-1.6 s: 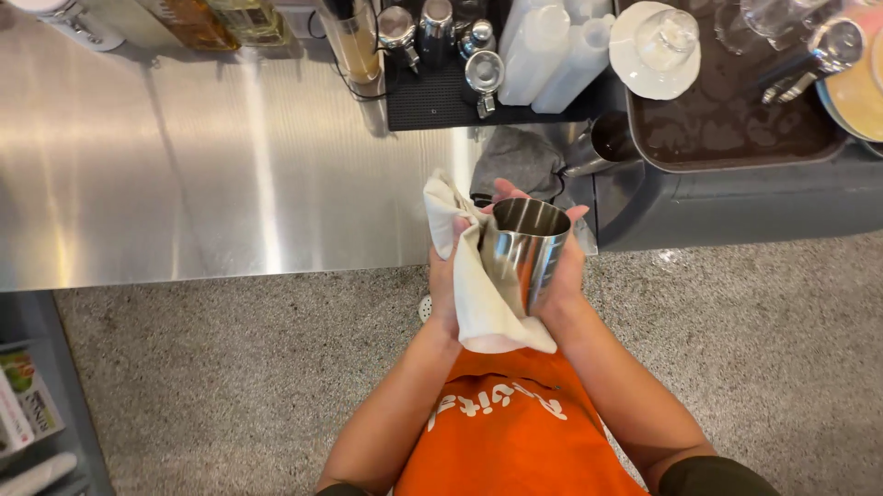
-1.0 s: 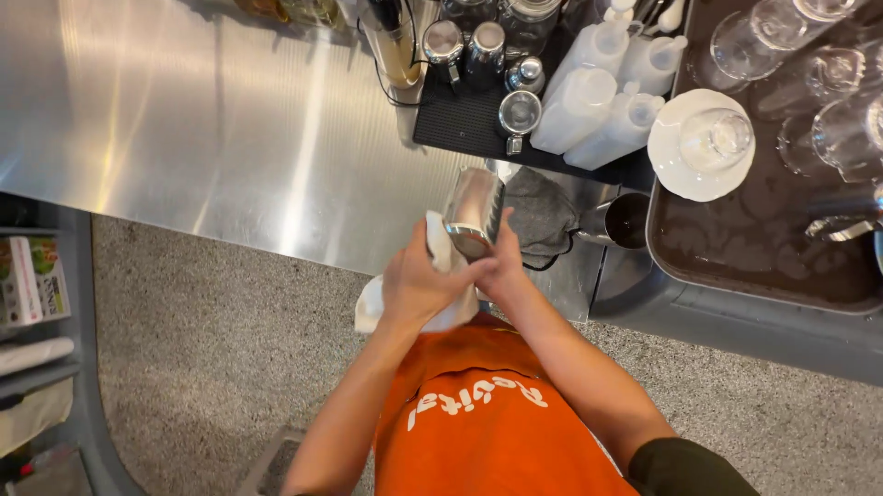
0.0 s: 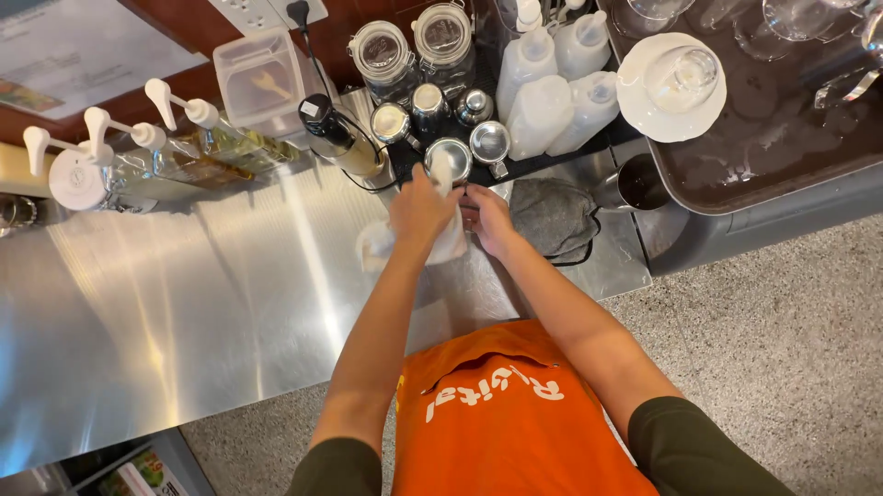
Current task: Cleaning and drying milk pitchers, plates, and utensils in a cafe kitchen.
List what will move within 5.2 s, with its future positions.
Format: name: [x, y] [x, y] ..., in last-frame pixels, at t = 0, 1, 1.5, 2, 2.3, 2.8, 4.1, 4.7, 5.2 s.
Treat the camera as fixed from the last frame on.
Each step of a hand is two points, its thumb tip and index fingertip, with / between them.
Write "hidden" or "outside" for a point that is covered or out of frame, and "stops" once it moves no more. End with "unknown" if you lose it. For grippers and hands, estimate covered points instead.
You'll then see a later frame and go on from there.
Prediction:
white drying cloth: [407, 242] [481, 298] [642, 265] [772, 236] [800, 215] [797, 199] [547, 348] [469, 439] [453, 389]
small steel milk pitcher: [864, 62] [864, 62] [864, 62] [864, 62] [864, 62] [881, 69] [588, 307] [540, 420] [519, 386]
left hand: [463, 191]/[426, 177] [484, 257]/[485, 251] [585, 212]/[643, 224] [697, 228]/[743, 214] [763, 202]/[809, 178] [771, 196]/[768, 172] [579, 354]/[568, 334] [503, 457]/[474, 422] [476, 395]/[483, 371]
right hand: [473, 187]/[464, 185] [494, 243]/[487, 233] [681, 289]/[670, 252] [817, 302]/[796, 251] outside [868, 115]/[858, 123] [602, 343]/[590, 335] [564, 447]/[543, 373] [524, 437]/[526, 368]

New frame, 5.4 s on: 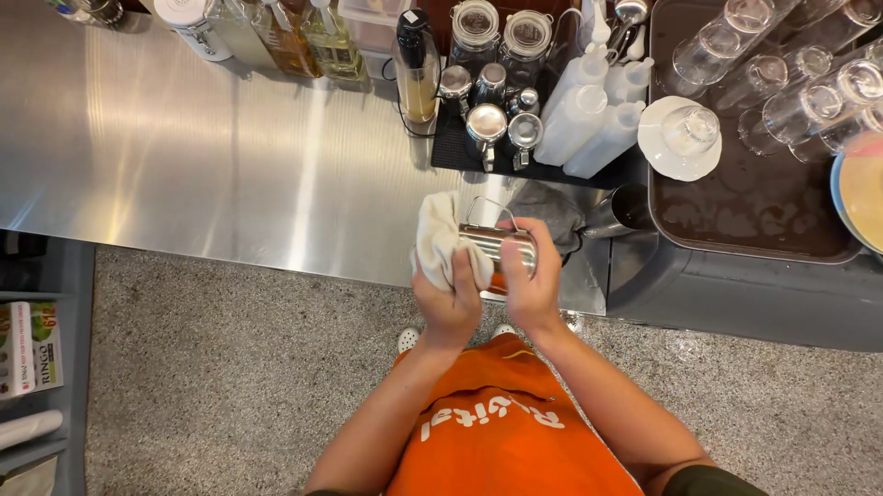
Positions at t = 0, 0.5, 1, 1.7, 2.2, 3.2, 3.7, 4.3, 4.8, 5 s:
white drying cloth: [443, 242] [439, 208] [438, 235] [460, 245] [424, 245] [396, 213] [385, 186] [366, 161] [348, 166] [341, 170]
small steel milk pitcher: [497, 255] [551, 231] [503, 244] [490, 259] [479, 278] [441, 265] [452, 193] [446, 143] stops
left hand: [458, 251]/[453, 237] [427, 253]/[440, 253] [531, 284]/[527, 275] [446, 251]/[463, 227] [437, 258]/[430, 233] [393, 200]/[407, 201] [425, 189]/[377, 180] [391, 164]/[362, 156] [366, 171]/[349, 166] [359, 177]/[341, 174]
right hand: [506, 244]/[506, 228] [577, 240]/[584, 219] [549, 242]/[533, 244] [541, 232]/[518, 228] [514, 244]/[481, 238] [445, 268]/[429, 260] [452, 207]/[437, 201] [455, 172]/[447, 164] [462, 182]/[449, 180] [456, 182]/[449, 180]

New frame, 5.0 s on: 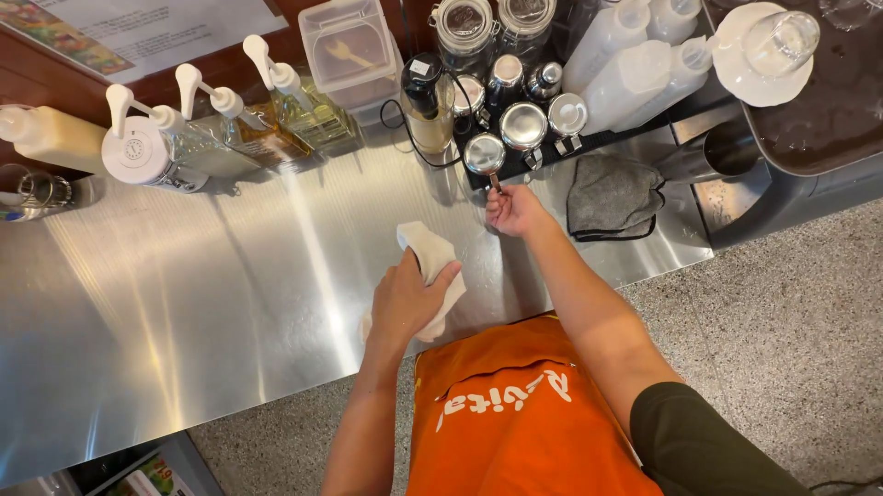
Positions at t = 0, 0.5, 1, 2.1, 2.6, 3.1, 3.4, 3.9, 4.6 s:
white drying cloth: [429, 265] [433, 276] [471, 256] [826, 279] [821, 212] [810, 181] [762, 190] [738, 223] [721, 178]
left hand: [458, 266]/[425, 264] [462, 277]/[430, 275] [493, 254]/[479, 243] [840, 267]/[825, 250] [802, 177]/[815, 173] [797, 153]/[809, 147] [736, 206]/[734, 170] [710, 234]/[707, 197] [694, 180]/[690, 147]
right hand: [501, 187]/[496, 191] [493, 190]/[493, 192] [501, 215]/[482, 237] [879, 272]/[837, 253] outside/[862, 199] [836, 160]/[818, 158] [861, 72]/outside [782, 90]/[783, 18] [782, 84]/outside

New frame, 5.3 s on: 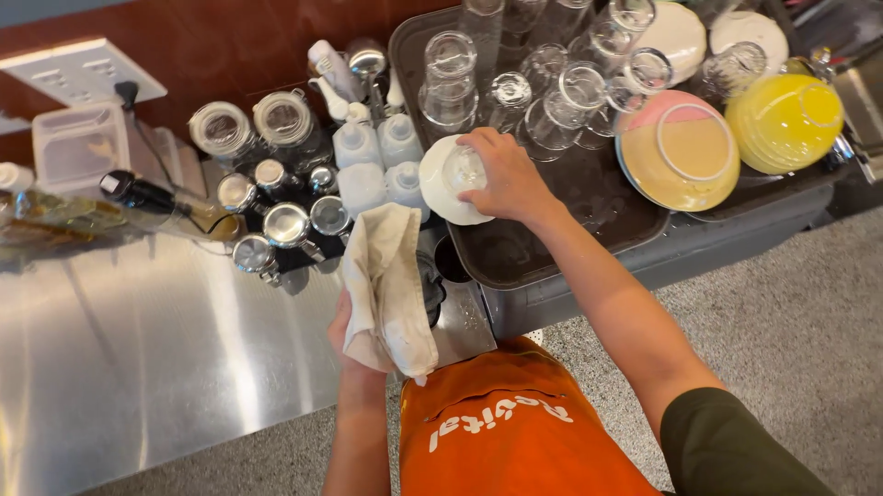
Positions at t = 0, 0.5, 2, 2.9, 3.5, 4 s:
white drying cloth: [388, 289] [439, 265] outside outside outside outside
clear glass cup: [468, 171] [545, 205] hidden hidden hidden hidden
left hand: [346, 291]/[367, 256] [389, 268]/[415, 240] outside outside outside outside
right hand: [464, 202]/[460, 142] [555, 220]/[550, 159] outside outside outside outside

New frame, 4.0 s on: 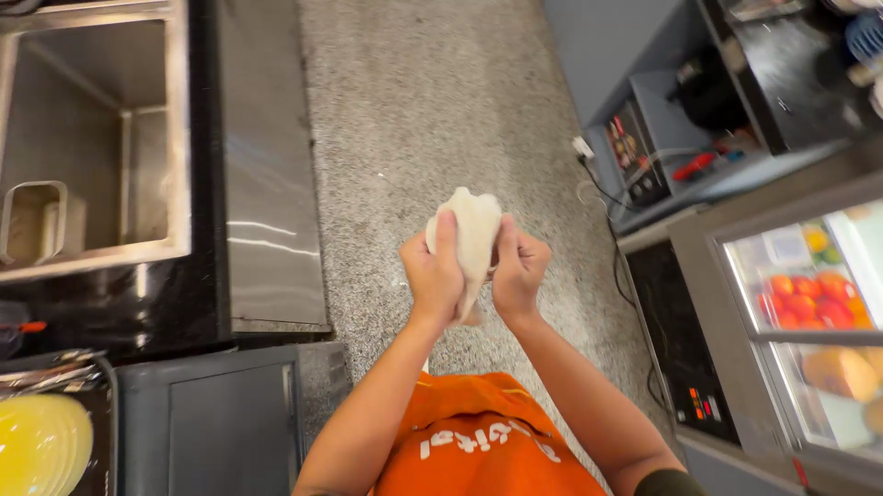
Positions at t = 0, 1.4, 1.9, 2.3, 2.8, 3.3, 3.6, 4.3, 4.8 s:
white drying cloth: [469, 237] [420, 287] [409, 484] outside outside outside outside hidden hidden
left hand: [446, 215]/[467, 231] [412, 288]/[426, 285] outside/[411, 480] outside outside outside outside unknown
right hand: [516, 222]/[495, 257] [428, 261]/[412, 271] [400, 412]/[383, 437] outside outside outside outside outside unknown

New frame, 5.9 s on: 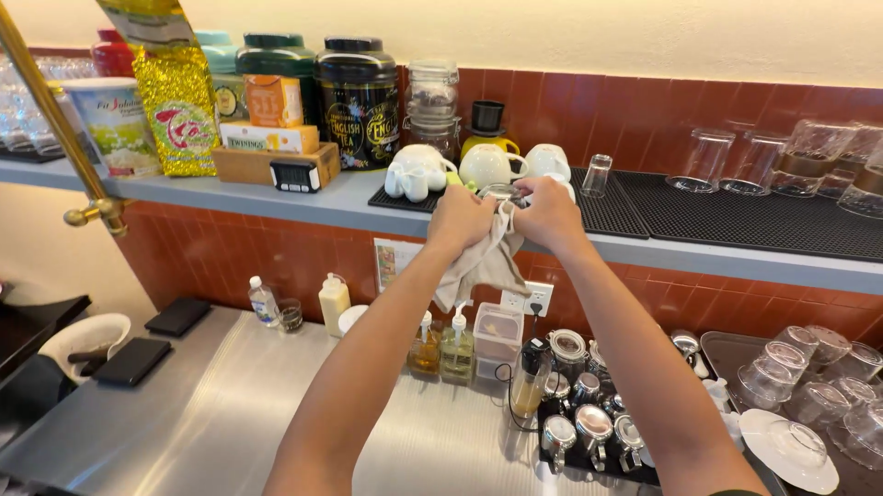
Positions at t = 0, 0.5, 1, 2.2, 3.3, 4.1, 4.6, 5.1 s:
white drying cloth: [483, 259] [494, 278] outside outside outside outside outside outside
clear glass cup: [800, 444] [800, 444] [800, 444] [804, 445] outside outside outside outside
left hand: [494, 200]/[481, 212] [488, 227]/[478, 212] [566, 461]/[572, 441] outside outside outside outside outside
right hand: [501, 207]/[514, 187] [497, 210]/[517, 189] outside/[610, 472] [815, 468]/[842, 430] outside outside outside outside

